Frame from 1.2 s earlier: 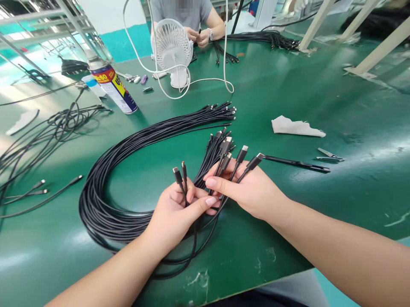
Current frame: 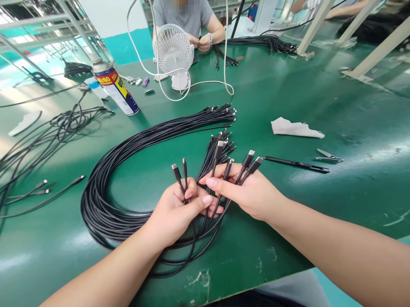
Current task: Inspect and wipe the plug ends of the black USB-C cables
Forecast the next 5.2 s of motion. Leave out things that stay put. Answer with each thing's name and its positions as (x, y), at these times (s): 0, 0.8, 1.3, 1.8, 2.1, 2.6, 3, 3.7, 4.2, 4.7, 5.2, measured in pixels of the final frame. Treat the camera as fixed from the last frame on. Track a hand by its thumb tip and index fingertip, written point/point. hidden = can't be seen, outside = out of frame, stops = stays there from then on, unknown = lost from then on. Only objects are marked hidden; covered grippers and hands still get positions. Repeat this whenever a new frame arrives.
left hand: (219, 195)/(189, 199) (223, 200)/(190, 201) (221, 197)/(189, 198) (218, 200)/(189, 200) (219, 199)/(194, 201) (223, 205)/(201, 203) (217, 197)/(190, 197) (219, 199)/(192, 198) (220, 200)/(192, 197) (221, 197)/(193, 199) (222, 196)/(195, 202)
right hand: (203, 183)/(204, 187) (199, 193)/(214, 190) (200, 189)/(214, 189) (201, 186)/(206, 195) (199, 189)/(205, 192) (199, 188)/(206, 190) (199, 191)/(204, 181) (199, 189)/(213, 191) (199, 188)/(209, 193) (199, 192)/(214, 190) (198, 195)/(220, 190)

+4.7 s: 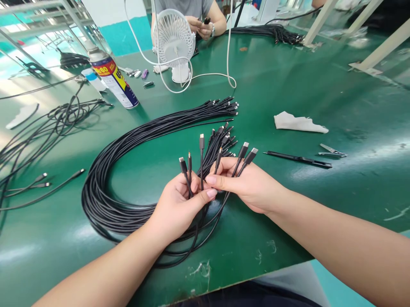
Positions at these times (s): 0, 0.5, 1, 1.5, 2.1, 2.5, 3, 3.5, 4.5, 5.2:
bunch of black USB-C cables: (205, 181) (207, 182) (204, 179) (198, 182) (198, 183) (198, 184) (198, 184) (200, 186) (199, 187) (196, 185)
left hand: (222, 191)/(194, 193) (224, 190)/(196, 196) (209, 180)/(201, 178) (203, 182)/(190, 174) (209, 186)/(195, 176) (214, 189)/(194, 177) (217, 191)/(195, 178) (219, 207)/(201, 186) (211, 209)/(198, 187) (203, 188)/(195, 180)
right hand: (201, 185)/(216, 184) (200, 188)/(222, 184) (201, 177)/(215, 178) (199, 180)/(206, 180) (200, 181)/(203, 183) (199, 182)/(203, 184) (198, 186)/(203, 184) (202, 198)/(212, 189) (202, 200)/(219, 192) (202, 184)/(212, 187)

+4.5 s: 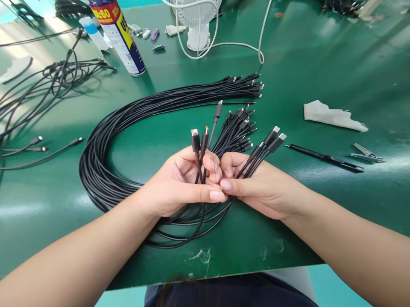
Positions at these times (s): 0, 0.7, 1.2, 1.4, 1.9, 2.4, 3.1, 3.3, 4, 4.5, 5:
left hand: (225, 200)/(214, 172) (219, 175)/(210, 163) (220, 167)/(212, 164) (225, 167)/(214, 166) (237, 178)/(223, 172) (229, 175)/(210, 169) (222, 157)/(221, 170) (229, 164)/(225, 184) (205, 176)/(199, 169) (204, 190)/(204, 173) (216, 169)/(215, 166)
right hand: (217, 188)/(235, 181) (219, 169)/(228, 175) (210, 192)/(224, 175) (211, 188)/(221, 173) (213, 181)/(229, 175) (215, 164)/(221, 174) (221, 151)/(220, 165) (214, 163)/(225, 178) (210, 186)/(223, 173) (210, 188)/(225, 177) (208, 178)/(221, 174)

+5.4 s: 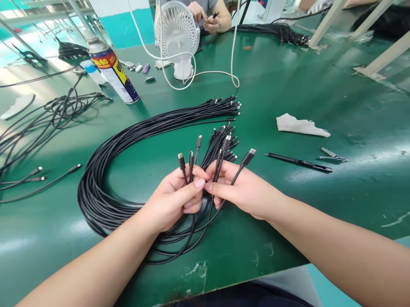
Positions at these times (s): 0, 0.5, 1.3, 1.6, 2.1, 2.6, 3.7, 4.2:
left hand: (209, 180)/(208, 178) (213, 186)/(210, 184) (218, 186)/(196, 185) (220, 188)/(202, 186) (224, 194)/(212, 186) (228, 201)/(210, 193) (211, 177)/(209, 183) (204, 175)/(204, 182)
right hand: (202, 186)/(207, 180) (202, 179)/(204, 174) (204, 175)/(203, 172) (202, 178)/(213, 179) (204, 179)/(219, 181) (204, 180)/(210, 188) (203, 169)/(210, 174) (206, 166)/(213, 173)

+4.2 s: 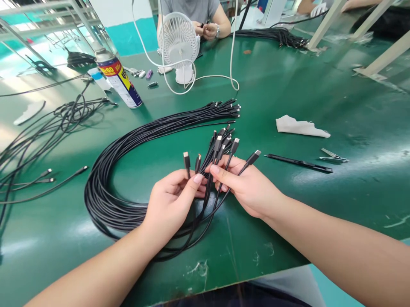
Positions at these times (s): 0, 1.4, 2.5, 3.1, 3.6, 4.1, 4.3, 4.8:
left hand: (204, 175)/(204, 183) (217, 180)/(204, 185) (227, 199)/(205, 196) (228, 196)/(207, 194) (228, 192)/(211, 195) (227, 197)/(206, 198) stops
right hand: (206, 167)/(212, 174) (200, 176)/(211, 178) (204, 177)/(210, 187) (202, 180)/(214, 186) (200, 184)/(221, 183) (206, 180)/(208, 193) (205, 180)/(209, 193) (203, 175)/(205, 173)

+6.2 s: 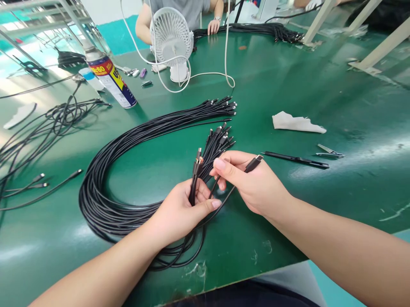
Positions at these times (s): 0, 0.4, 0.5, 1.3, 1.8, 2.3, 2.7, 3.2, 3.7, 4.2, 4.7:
bunch of black USB-C cables: (201, 188) (201, 189) (201, 189) (200, 187) (200, 188) (199, 187) (200, 186) (201, 187) (194, 188) (191, 185) (191, 184)
left hand: (224, 202)/(204, 201) (223, 200)/(202, 202) (223, 200)/(202, 201) (223, 199)/(202, 199) (221, 199)/(201, 200) (221, 197)/(203, 199) (225, 194)/(209, 197) (218, 188)/(209, 212) (229, 204)/(191, 206) (223, 193)/(189, 202) (221, 195)/(188, 201)
right hand: (207, 164)/(215, 178) (202, 175)/(211, 178) (203, 177)/(210, 178) (201, 170)/(208, 177) (203, 176)/(206, 172) (201, 174)/(205, 173) (197, 180)/(206, 178) (197, 184)/(208, 182) (197, 177)/(205, 176) (202, 170)/(212, 174) (197, 179)/(212, 184)

